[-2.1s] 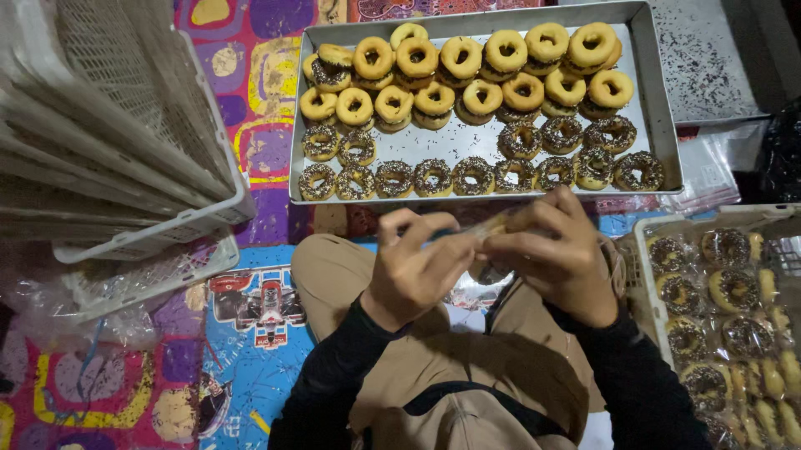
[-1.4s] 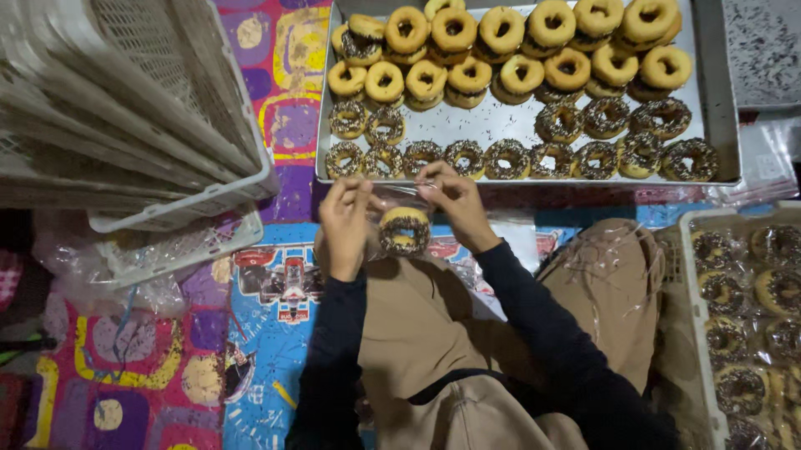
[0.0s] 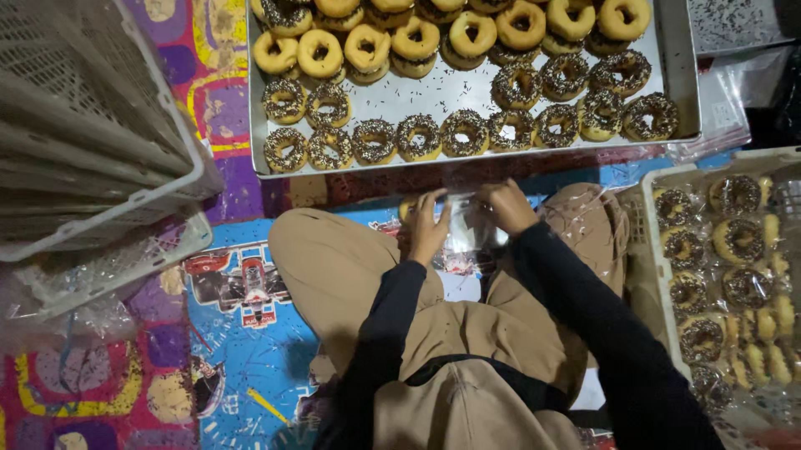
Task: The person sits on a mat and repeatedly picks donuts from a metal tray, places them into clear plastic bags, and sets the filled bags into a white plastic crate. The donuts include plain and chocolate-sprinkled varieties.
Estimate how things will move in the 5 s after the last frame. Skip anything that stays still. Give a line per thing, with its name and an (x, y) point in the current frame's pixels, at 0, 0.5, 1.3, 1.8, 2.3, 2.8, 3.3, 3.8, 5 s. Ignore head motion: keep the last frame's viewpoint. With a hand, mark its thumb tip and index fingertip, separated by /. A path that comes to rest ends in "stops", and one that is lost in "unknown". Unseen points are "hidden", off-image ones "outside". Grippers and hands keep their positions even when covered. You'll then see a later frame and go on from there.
chocolate-sprinkled donut: (463, 134) (463, 134) (463, 134) (463, 134) (460, 132) (452, 150) (398, 162) (459, 274) (429, 230)
clear plastic bag: (466, 225) (498, 227) (547, 242) (368, 194) (367, 175) (372, 172) (398, 171) (457, 259) (438, 225)
left hand: (451, 205)/(444, 193) (484, 201)/(498, 195) (554, 283)/(561, 259) (316, 176)/(333, 176) (315, 158)/(338, 152) (323, 160)/(354, 142) (369, 167)/(352, 122) (424, 192)/(445, 195) (405, 276)/(416, 253)
right hand: (480, 216)/(477, 204) (512, 216)/(515, 176) (507, 255)/(518, 224) (456, 157)/(475, 87) (452, 157)/(452, 77) (443, 192)/(511, 63) (409, 202)/(449, 98) (455, 265)/(430, 201) (458, 271)/(450, 251)

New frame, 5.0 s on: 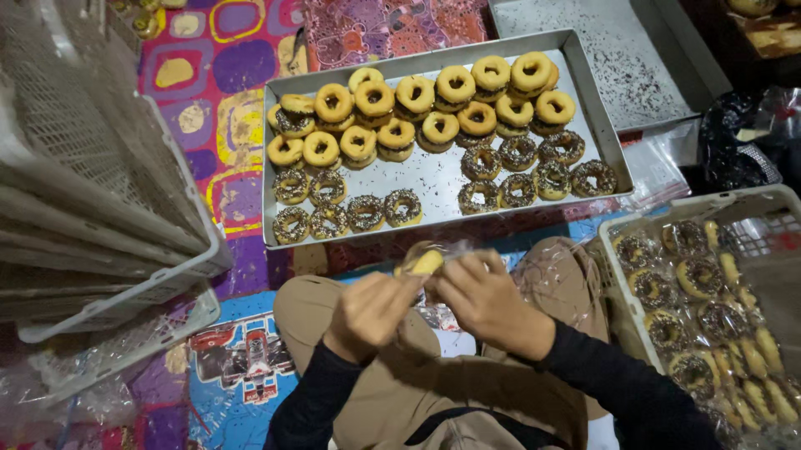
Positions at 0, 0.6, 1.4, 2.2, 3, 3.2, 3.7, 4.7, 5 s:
sprinkled donut in clear bag: (411, 276) (411, 276) (411, 276) (411, 276) (511, 306) (583, 335) (717, 372) hidden hidden
chocolate-sprinkled donut: (423, 264) (419, 263) (406, 293) (373, 330) (529, 306) (604, 342) (724, 374) hidden hidden
clear plastic bag: (431, 260) (425, 266) (408, 295) (373, 332) (524, 311) (597, 343) (724, 374) hidden hidden
clear plastic bag: hidden hidden hidden hidden hidden hidden hidden (456, 277) (490, 286)
left hand: (406, 298)/(414, 274) (412, 305)/(407, 300) (405, 310)/(398, 302) (352, 329)/(345, 339) (496, 289)/(511, 291) (586, 314)/(599, 322) (550, 289)/(580, 316) (384, 300)/(387, 289) (484, 281)/(486, 281)
right hand: (451, 301)/(442, 282) (443, 289)/(431, 272) (512, 252)/(516, 233) (396, 346)/(396, 331) (538, 293)/(544, 263) (587, 352)/(639, 288) (689, 379)/(740, 344) (462, 278)/(467, 275) (492, 308)/(481, 297)

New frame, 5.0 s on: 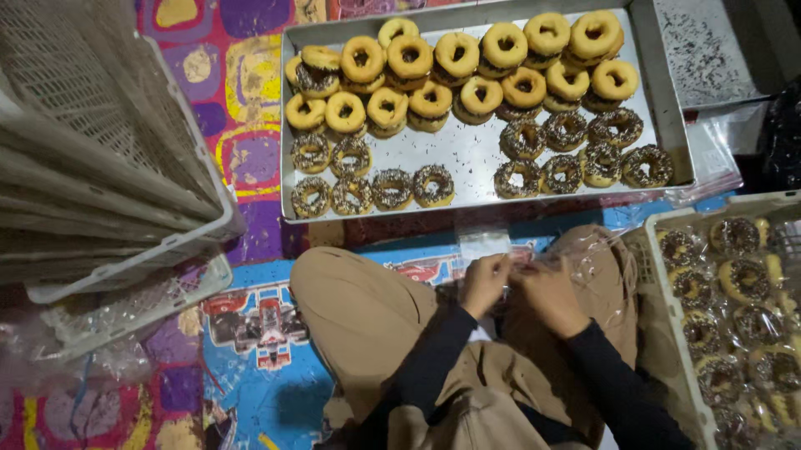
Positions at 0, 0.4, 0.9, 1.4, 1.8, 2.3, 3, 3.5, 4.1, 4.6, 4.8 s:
chocolate-sprinkled donut: (432, 186) (432, 186) (426, 171) (426, 242) (492, 263) (493, 270) (381, 263) (402, 270) (420, 243) (417, 251) (417, 251)
clear plastic bag: (519, 265) (476, 279) (363, 247) (430, 239) (489, 248) (491, 251) (382, 252) (401, 271) (420, 243) (417, 251) (417, 251)
clear plastic bag: hidden hidden hidden hidden hidden hidden hidden (485, 253) (495, 250) (501, 259) (508, 276)
left hand: (514, 260)/(515, 258) (437, 253)/(444, 253) (315, 249)/(331, 238) (388, 234)/(406, 211) (443, 253)/(440, 221) (482, 299)/(474, 295) (358, 227)/(357, 230) (386, 266)/(380, 269) (457, 249)/(448, 236) (493, 242)/(490, 238) (509, 258)/(511, 249)
right hand: (521, 289)/(510, 276) (454, 343)/(457, 288) (419, 189)/(439, 135) (440, 280)/(483, 211) (473, 280)/(472, 231) (497, 303)/(496, 286) (397, 245)/(399, 241) (507, 224)/(511, 225) (513, 236)/(515, 228) (509, 278)/(499, 249) (516, 287)/(513, 279)

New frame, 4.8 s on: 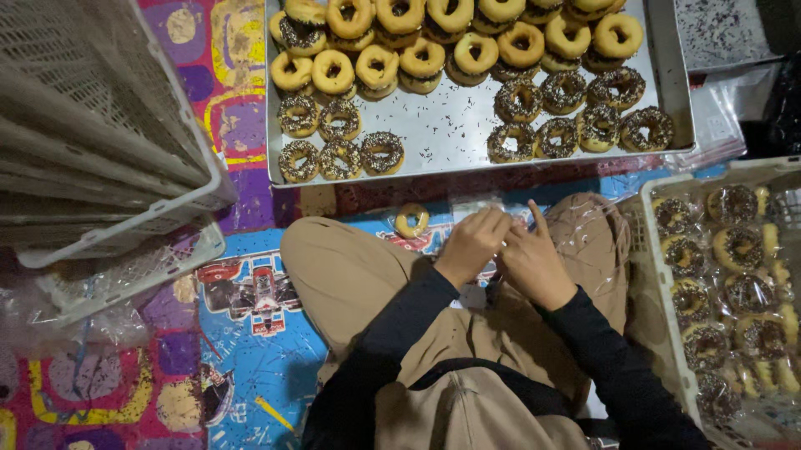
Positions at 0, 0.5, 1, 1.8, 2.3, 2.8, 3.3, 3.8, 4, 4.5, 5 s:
chocolate-sprinkled donut: (411, 221) (411, 221) (411, 221) (411, 221) (411, 221) (411, 221) (411, 221) (411, 221) (411, 221) (412, 215) (502, 274)
chocolate-sprinkled donut: (382, 154) (382, 154) (382, 154) (367, 202) (452, 270) (420, 221) (372, 218) (327, 232) (341, 269) (494, 243) (503, 291)
clear plastic bag: (411, 221) (411, 221) (411, 221) (411, 221) (411, 221) (411, 221) (411, 221) (411, 221) (411, 221) (412, 215) (502, 274)
clear plastic bag: (498, 247) (502, 210) (309, 229) (359, 213) (443, 277) (424, 236) (363, 220) (327, 234) (342, 271) (497, 242) (518, 292)
left hand: (500, 229)/(501, 219) (423, 282)/(415, 233) (264, 227)/(279, 220) (336, 208)/(314, 157) (423, 238)/(425, 230) (392, 271)/(398, 252) (326, 178)/(333, 182) (294, 234)/(288, 236) (318, 266)/(316, 276) (416, 228)/(425, 213) (507, 265)/(523, 264)
right hand: (507, 259)/(504, 250) (484, 225)/(503, 184) (402, 169)/(371, 123) (374, 242)/(391, 158) (450, 254)/(427, 202) (445, 258)/(458, 253) (380, 203)/(383, 203) (349, 228)/(353, 237) (367, 288)/(372, 272) (500, 244)/(510, 220) (521, 306)/(558, 246)

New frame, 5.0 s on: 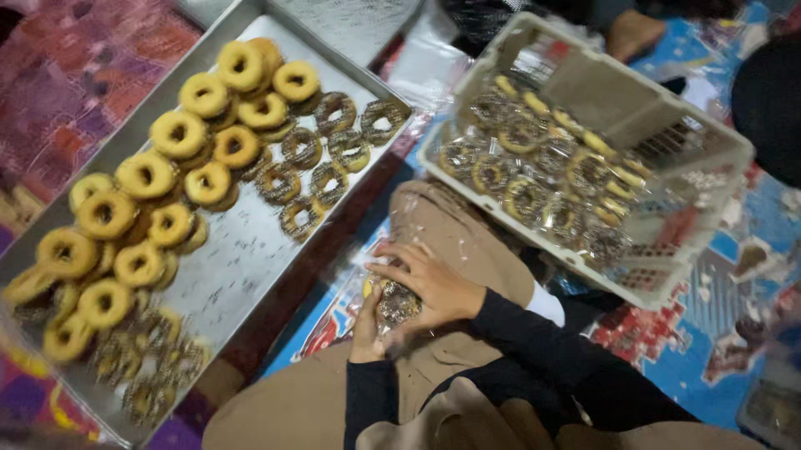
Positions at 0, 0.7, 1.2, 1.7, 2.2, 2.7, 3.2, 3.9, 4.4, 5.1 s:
chocolate-sprinkled donut: (379, 297) (609, 203) hidden hidden hidden hidden hidden hidden hidden hidden
chocolate-sprinkled donut: (398, 302) (611, 204) hidden hidden hidden hidden hidden hidden hidden hidden
chocolate-sprinkled donut: (155, 330) (155, 330) (155, 330) (155, 330) (155, 330) (155, 330) (155, 330) (205, 400) (278, 352) (262, 373)
clear plastic bag: (379, 297) (609, 203) hidden hidden hidden hidden hidden hidden hidden hidden
clear plastic bag: (398, 302) (612, 203) hidden hidden hidden hidden hidden hidden hidden hidden
clear plastic bag: hidden hidden (344, 271) (357, 269) (381, 271) (373, 270) (242, 383) (196, 393) (263, 359) (276, 361)
left hand: (378, 286)/(392, 270) (411, 267)/(430, 256) (251, 412)/(261, 393) (300, 362)/(297, 351) (372, 277)/(371, 276) (371, 262)/(354, 252) (177, 427)/(176, 399) (153, 428)/(129, 412) (225, 373)/(197, 370) (251, 445)/(231, 442)
right hand: (391, 328)/(370, 264) (599, 222)/(619, 167) (370, 278)/(361, 270) (357, 258)/(359, 253) (405, 267)/(385, 267) (398, 276)/(386, 266) (248, 390)/(210, 373) (228, 418)/(160, 347) (264, 380)/(193, 352) (310, 354)/(290, 355)

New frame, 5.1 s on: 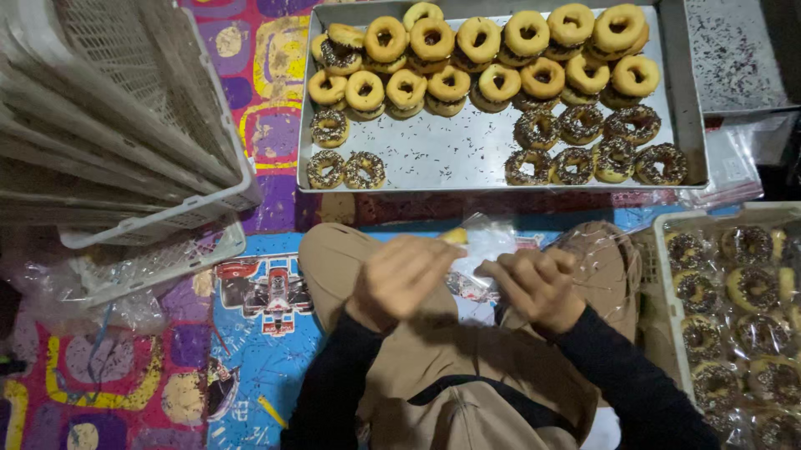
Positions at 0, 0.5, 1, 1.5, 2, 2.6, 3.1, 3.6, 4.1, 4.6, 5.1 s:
chocolate-sprinkled donut: (456, 238) (398, 243) (425, 241) (422, 248) stops
chocolate-sprinkled donut: (364, 170) (364, 170) (364, 170) (364, 170) (364, 170) (409, 217) (385, 213) (476, 277) (433, 269) (385, 255) (461, 283)
clear plastic bag: (476, 240) (398, 234) (425, 241) (422, 248) stops
clear plastic bag: hidden hidden (488, 250) (490, 251) (369, 241) (353, 209) (379, 218) (476, 275) (455, 260) (385, 246) (457, 282)
left hand: (445, 264)/(452, 248) (369, 217)/(369, 218) (409, 239)/(401, 241) (493, 242)/(492, 234) (323, 219)/(334, 214) (321, 208)/(333, 195) (384, 212)/(352, 184) (469, 250)/(461, 243) (439, 257)/(437, 250) (361, 225)/(359, 226) (425, 256)/(417, 243)
right hand: (481, 262)/(483, 246) (420, 218)/(421, 227) (494, 254)/(497, 243) (502, 260)/(492, 251) (391, 250)/(373, 236) (420, 243)/(462, 155) (440, 222)/(451, 166) (506, 246)/(498, 187) (524, 230)/(518, 214) (410, 225)/(413, 238) (463, 283)/(464, 260)

